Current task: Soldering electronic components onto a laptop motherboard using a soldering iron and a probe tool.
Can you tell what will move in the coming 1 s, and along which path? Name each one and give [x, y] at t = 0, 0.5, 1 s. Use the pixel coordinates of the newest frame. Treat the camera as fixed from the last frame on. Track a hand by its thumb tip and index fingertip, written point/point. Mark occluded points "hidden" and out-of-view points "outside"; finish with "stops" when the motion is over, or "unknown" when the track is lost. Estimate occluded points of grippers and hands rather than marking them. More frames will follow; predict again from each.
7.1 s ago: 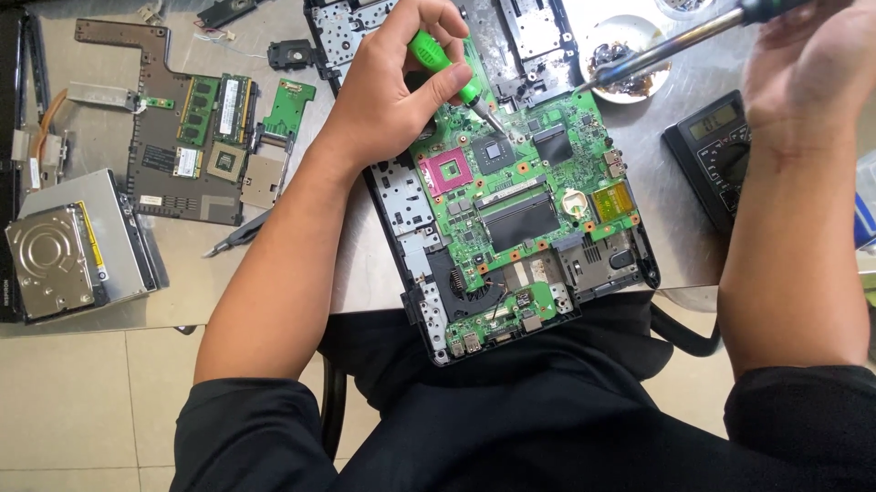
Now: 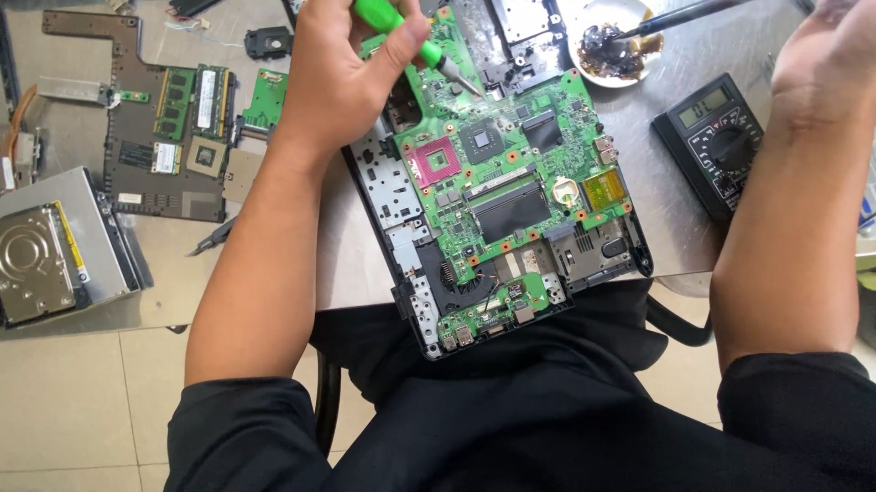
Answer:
green-handled screwdriver probe: [419, 46] [379, 32] [383, 32]
left hand: [425, 23]/[411, 11] [376, 1]/[369, 0] outside

